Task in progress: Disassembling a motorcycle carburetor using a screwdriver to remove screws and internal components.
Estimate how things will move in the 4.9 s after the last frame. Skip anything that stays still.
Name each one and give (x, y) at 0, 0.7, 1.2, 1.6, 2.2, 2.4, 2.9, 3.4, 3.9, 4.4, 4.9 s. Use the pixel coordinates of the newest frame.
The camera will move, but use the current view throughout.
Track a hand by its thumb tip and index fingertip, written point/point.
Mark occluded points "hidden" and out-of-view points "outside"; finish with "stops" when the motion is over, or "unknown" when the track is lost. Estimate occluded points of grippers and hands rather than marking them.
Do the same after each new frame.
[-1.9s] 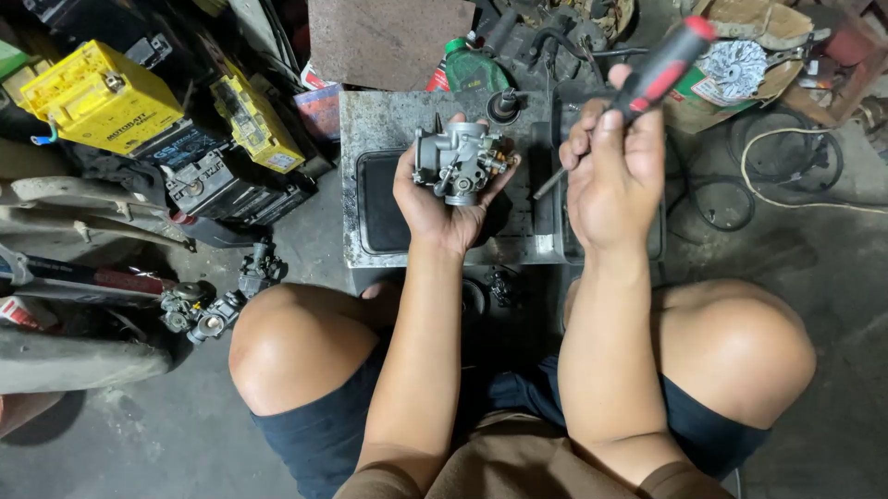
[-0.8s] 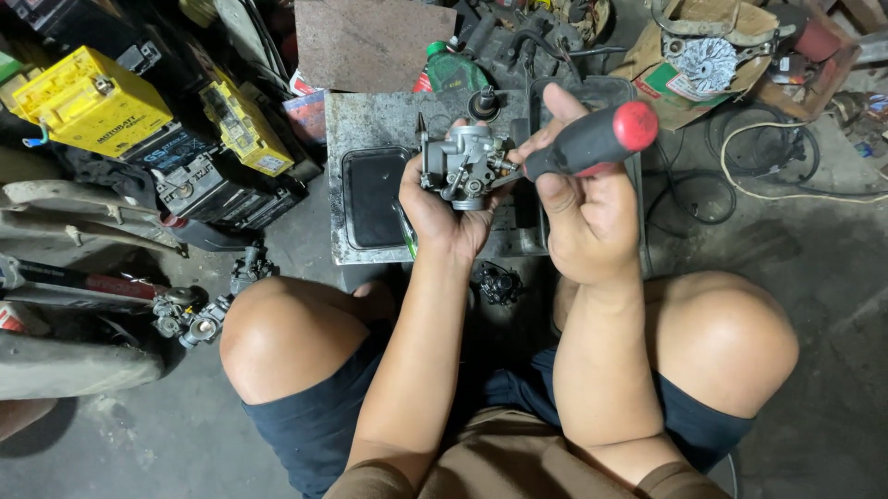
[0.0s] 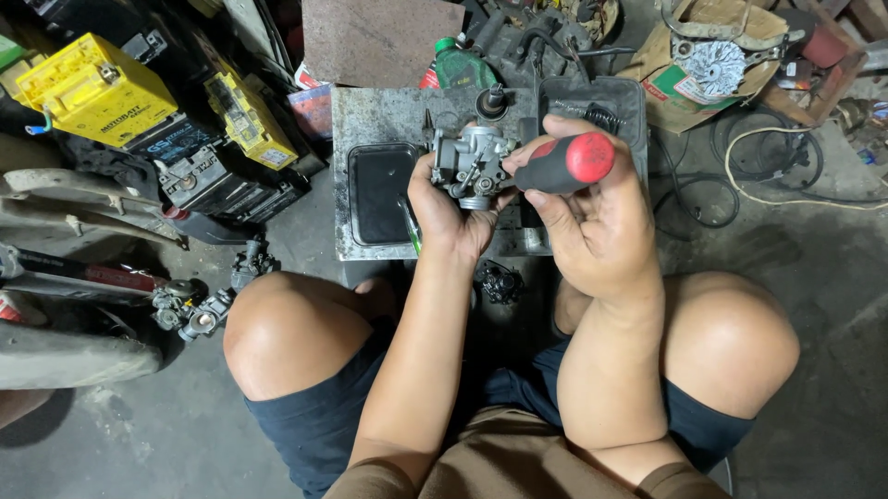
left hand: (444, 151)/(473, 126) (451, 156)/(478, 137) (452, 157)/(482, 140) (451, 158)/(488, 147) (454, 158)/(483, 148) (458, 160)/(474, 156) (455, 160)/(481, 158) stops
right hand: (534, 190)/(555, 131) (579, 194)/(598, 146) (600, 197)/(583, 157) (620, 204)/(583, 161) (604, 213)/(558, 170) (555, 237)/(598, 182) (551, 221)/(601, 176) (541, 217)/(594, 174) (541, 209)/(593, 170) (555, 215)/(584, 160) (545, 203)/(599, 166)

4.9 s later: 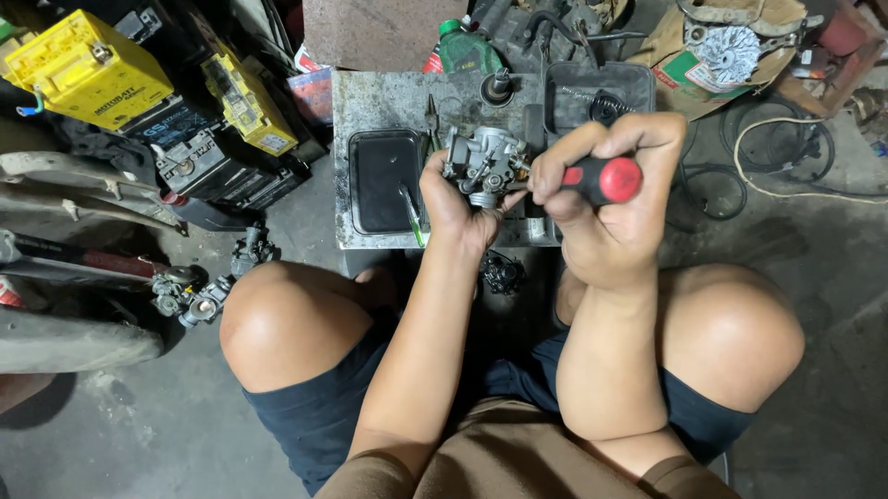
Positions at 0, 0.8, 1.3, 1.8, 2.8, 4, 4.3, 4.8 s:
right hand: (557, 197)/(614, 159) (553, 200)/(600, 147) (557, 199)/(590, 147) (574, 187)/(588, 143) (602, 174)/(565, 121) (532, 184)/(592, 156) (575, 173)/(576, 137) (531, 198)/(571, 149)

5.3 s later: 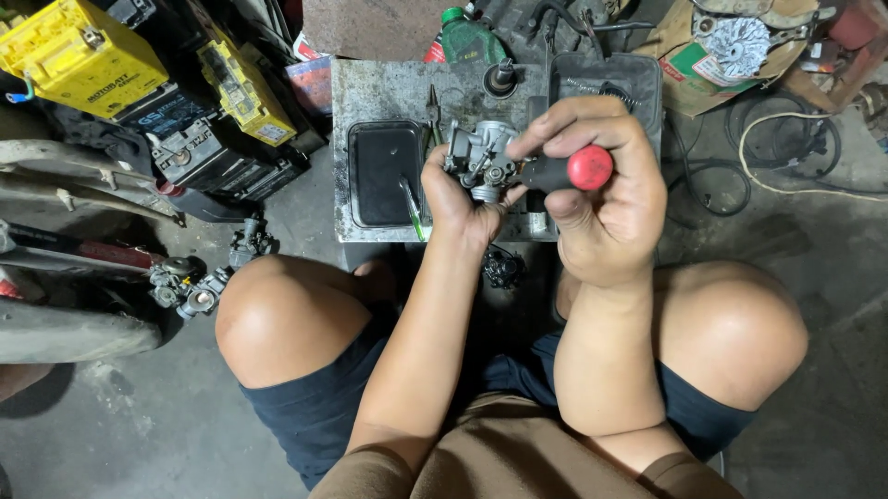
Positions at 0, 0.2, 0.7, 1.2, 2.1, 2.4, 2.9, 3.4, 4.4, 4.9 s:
left hand: (456, 145)/(489, 135) (455, 145)/(491, 135) (462, 148)/(495, 136) (455, 150)/(490, 130) (449, 151)/(475, 130) (446, 143)/(475, 131) (438, 137)/(460, 127) (409, 141)/(432, 113) (396, 132)/(435, 86) (389, 141)/(450, 84)
right hand: (562, 202)/(557, 152) (565, 196)/(557, 149) (579, 185)/(567, 149) (595, 168)/(591, 132) (595, 174)/(595, 134) (527, 189)/(536, 138) (535, 189)/(544, 158) (615, 124)/(648, 101) (494, 150)/(507, 150) (479, 148)/(487, 159)

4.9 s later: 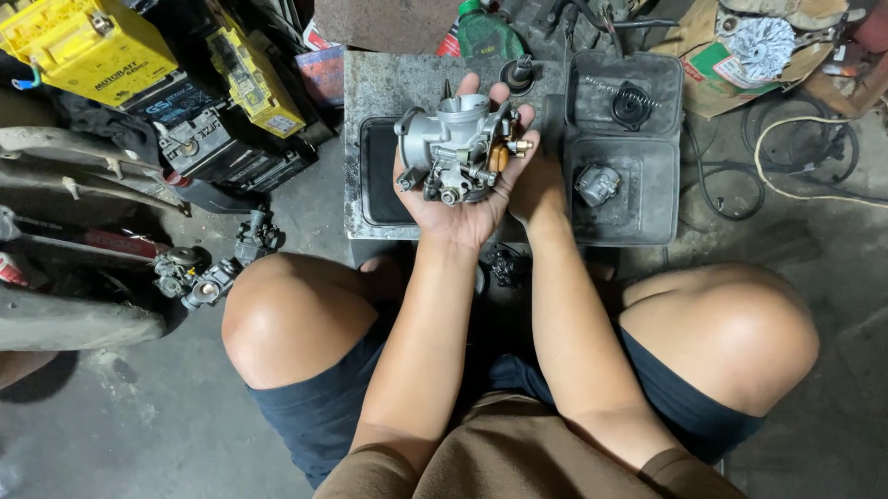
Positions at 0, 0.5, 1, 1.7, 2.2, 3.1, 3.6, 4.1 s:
left hand: (410, 138)/(474, 79) (410, 133)/(466, 84) (442, 115)/(493, 93) (469, 119)/(521, 106) (467, 121)/(521, 105) (440, 102)/(504, 102) (462, 120)/(513, 131) (442, 120)/(492, 118)
right hand: (498, 146)/(505, 156) (505, 130)/(507, 157) (534, 161)/(532, 124) (516, 194)/(532, 124) (522, 175)/(536, 119) (533, 152)/(548, 156) (566, 129)/(567, 119) (509, 196)/(532, 129)

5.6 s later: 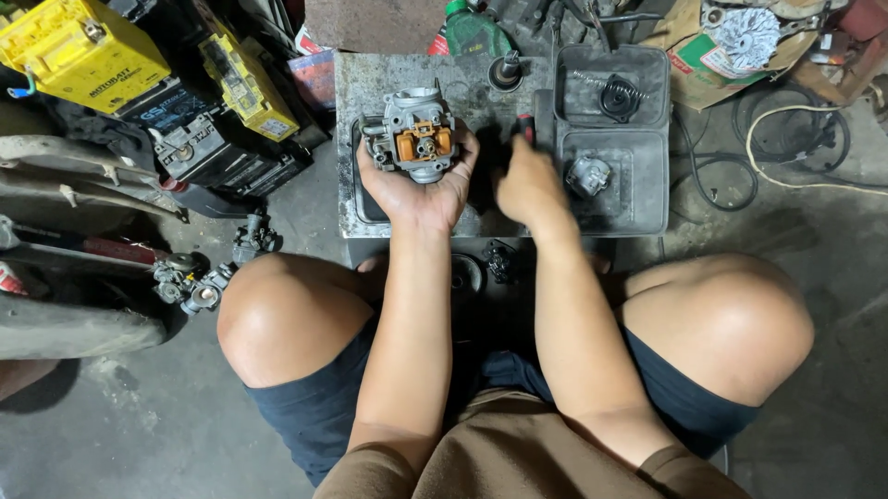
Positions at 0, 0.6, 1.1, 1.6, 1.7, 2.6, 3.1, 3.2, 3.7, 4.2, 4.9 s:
red and black screwdriver: (524, 132) (523, 131) (522, 130) (517, 155) (517, 155) (517, 155) (517, 155) (517, 155) (517, 155) (517, 155) hidden
silver float bowl cover: (588, 176) (588, 176) (588, 176) (588, 176) (588, 176) (588, 176) (587, 170) (587, 169) (597, 168) (581, 152) (540, 167)
left hand: (357, 129)/(419, 111) (345, 138)/(412, 115) (342, 136)/(410, 117) (341, 136)/(409, 117) (344, 136)/(410, 118) (358, 133)/(419, 115) (370, 134)/(422, 117) (371, 132)/(424, 118) (380, 130)/(432, 119) (395, 125)/(445, 118) (399, 123)/(455, 116)
right hand: (502, 173)/(510, 152) (500, 131)/(523, 113) (494, 162)/(509, 150) (535, 184)/(538, 175) (537, 180)/(540, 173) (527, 158)/(535, 154) (583, 181)/(610, 151) (576, 189)/(608, 153) (593, 157)/(618, 164) (610, 118)/(562, 145) (529, 217)/(548, 121)

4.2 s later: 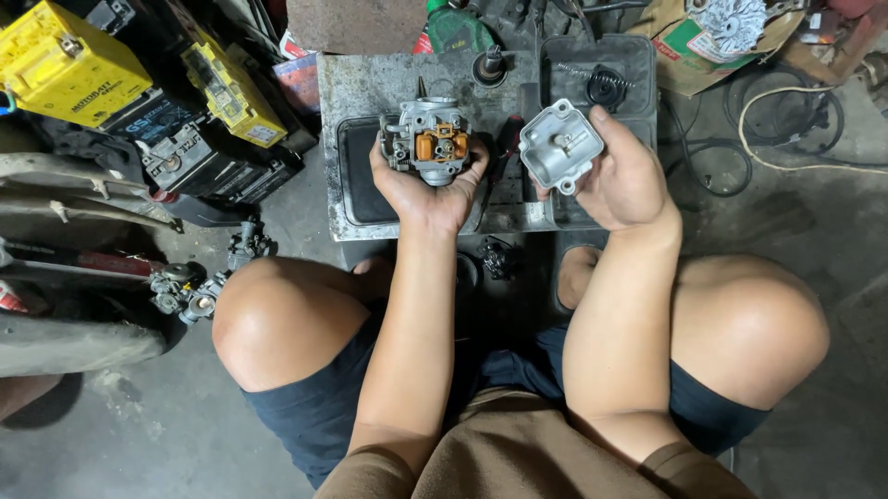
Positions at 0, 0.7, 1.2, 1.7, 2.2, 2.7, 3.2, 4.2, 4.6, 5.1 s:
silver float bowl cover: (561, 146) (516, 162) (499, 163) (492, 152) (481, 156) (463, 155) (460, 152) (493, 139) (500, 144) (483, 140)
left hand: (379, 127)/(429, 117) (382, 124)/(439, 114) (399, 125)/(440, 108) (405, 123)/(455, 108) (402, 125)/(444, 110) (402, 127)/(437, 113) (400, 128)/(438, 117) (395, 131)/(440, 101) (371, 141)/(423, 107) (366, 142)/(407, 106)
right hand: (590, 109)/(544, 139) (511, 213)/(527, 116) (504, 190)/(510, 121) (507, 179)/(492, 124) (499, 176)/(473, 120) (475, 178)/(458, 138) (469, 173)/(461, 131) (514, 155)/(513, 66) (541, 164)/(504, 84) (472, 164)/(494, 91)

